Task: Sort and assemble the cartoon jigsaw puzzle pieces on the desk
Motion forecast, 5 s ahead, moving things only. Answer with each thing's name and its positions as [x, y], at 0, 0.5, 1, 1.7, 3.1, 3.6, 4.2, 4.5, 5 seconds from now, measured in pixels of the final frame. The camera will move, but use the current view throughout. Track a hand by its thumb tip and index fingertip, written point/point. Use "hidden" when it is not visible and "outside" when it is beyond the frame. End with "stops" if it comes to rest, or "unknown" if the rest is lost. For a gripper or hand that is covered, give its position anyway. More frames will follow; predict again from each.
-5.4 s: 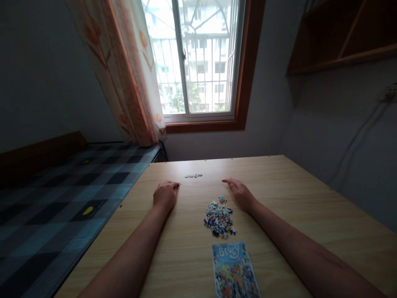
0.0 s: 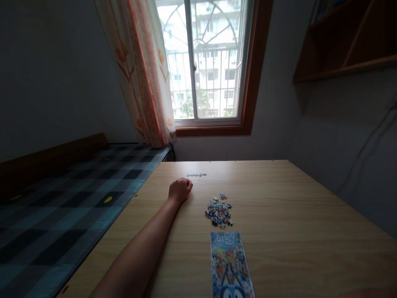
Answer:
left hand: [189, 182]/[188, 187] [189, 182]/[187, 190] [205, 189]/[202, 197] [212, 197]/[217, 198] [209, 192]/[212, 193] [212, 191]/[211, 196] [211, 193]/[218, 193] [211, 194]/[214, 194] [214, 203]/[217, 199]

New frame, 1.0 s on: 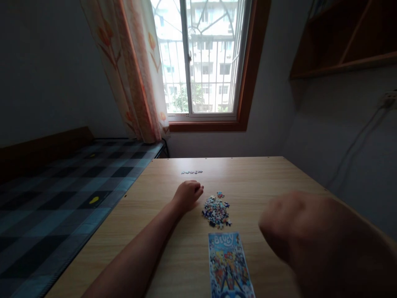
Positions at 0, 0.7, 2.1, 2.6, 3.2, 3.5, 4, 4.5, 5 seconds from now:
left hand: [202, 187]/[198, 196] [208, 196]/[213, 196] [205, 190]/[208, 192] [209, 190]/[208, 194] [208, 191]/[215, 191] [207, 193]/[211, 192] [211, 202]/[214, 198] [210, 202]/[214, 199] [209, 191]/[211, 185]
right hand: [249, 260]/[244, 257] [235, 206]/[226, 206] [225, 191]/[224, 192] [227, 185]/[225, 182] [228, 188]/[224, 186] [226, 191]/[221, 189] [224, 194]/[220, 194] stops

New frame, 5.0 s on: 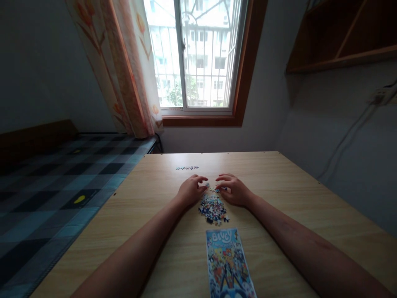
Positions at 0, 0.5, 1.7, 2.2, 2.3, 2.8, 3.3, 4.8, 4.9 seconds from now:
small jigsaw piece: hidden hidden [201, 192] [202, 188] [202, 188] [202, 188] hidden [176, 173] [176, 173]
left hand: [205, 187]/[207, 181] [205, 196]/[207, 193] [202, 192]/[203, 191] [197, 184]/[201, 182] [196, 184]/[200, 183] [200, 187]/[203, 188] [190, 180]/[186, 183] [175, 176]/[177, 174] [177, 176]/[179, 173]
right hand: [222, 191]/[216, 191] [219, 197]/[212, 195] [221, 185]/[221, 186] [221, 183]/[221, 185] [222, 183]/[221, 184] [222, 184]/[222, 185] [224, 181]/[224, 183] [233, 180]/[226, 179] [232, 180]/[226, 179]

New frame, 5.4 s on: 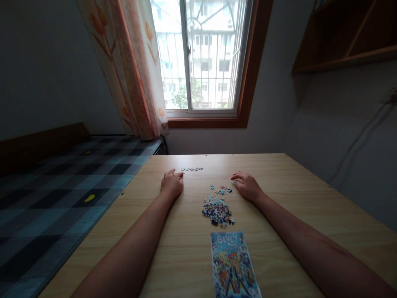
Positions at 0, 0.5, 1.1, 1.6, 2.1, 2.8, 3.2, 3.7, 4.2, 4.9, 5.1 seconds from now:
small jigsaw piece: hidden hidden hidden hidden [223, 182] [214, 181] [214, 181] [200, 179] [187, 176] stops
left hand: [182, 176]/[182, 174] [181, 176]/[182, 174] [181, 176]/[181, 172] [183, 176]/[186, 167] [192, 179]/[197, 174] [201, 186]/[206, 186] [210, 188]/[214, 182] [198, 182]/[196, 185] [185, 178]/[186, 176] [192, 180]/[187, 176] [190, 179]/[186, 175]
right hand: [237, 182]/[231, 181] [237, 182]/[231, 182] [240, 183]/[232, 183] [238, 183]/[228, 179] [228, 182]/[222, 177] [226, 180]/[220, 177] [227, 179]/[223, 177] [231, 178]/[227, 175] [231, 179]/[228, 176] stops

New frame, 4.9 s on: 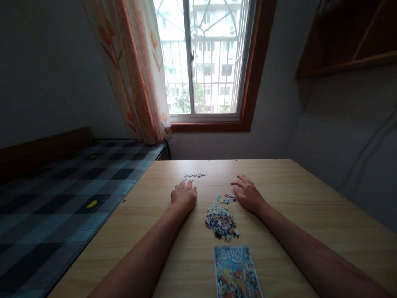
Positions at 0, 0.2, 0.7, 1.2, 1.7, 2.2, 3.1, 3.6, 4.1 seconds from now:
light blue jigsaw piece: hidden hidden hidden hidden hidden hidden [214, 203] [210, 200] [207, 194]
left hand: [195, 187]/[190, 182] [193, 186]/[189, 181] [193, 185]/[189, 181] [186, 184]/[182, 181] [187, 184]/[183, 181] [190, 183]/[188, 177] [203, 201]/[215, 202] [211, 202]/[210, 198] [190, 182]/[193, 178]
right hand: [235, 190]/[231, 185] [235, 190]/[231, 185] [235, 190]/[231, 187] [235, 190]/[231, 188] [235, 190]/[231, 188] [236, 190]/[231, 185] [234, 201]/[225, 201] [236, 196]/[227, 197] [234, 197]/[225, 194]

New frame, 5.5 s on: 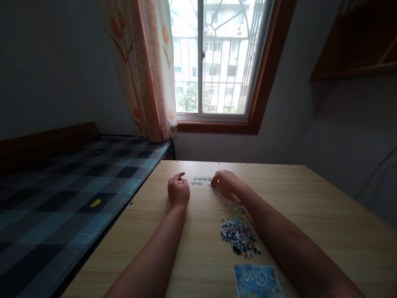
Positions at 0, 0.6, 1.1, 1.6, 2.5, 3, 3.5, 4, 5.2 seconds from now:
right hand: [214, 184]/[212, 185] [210, 184]/[207, 185] [210, 183]/[207, 185] [209, 183]/[207, 185] [245, 206]/[235, 192] [242, 208]/[226, 181] [242, 213]/[223, 184] [237, 198]/[227, 180] [243, 199]/[227, 181]

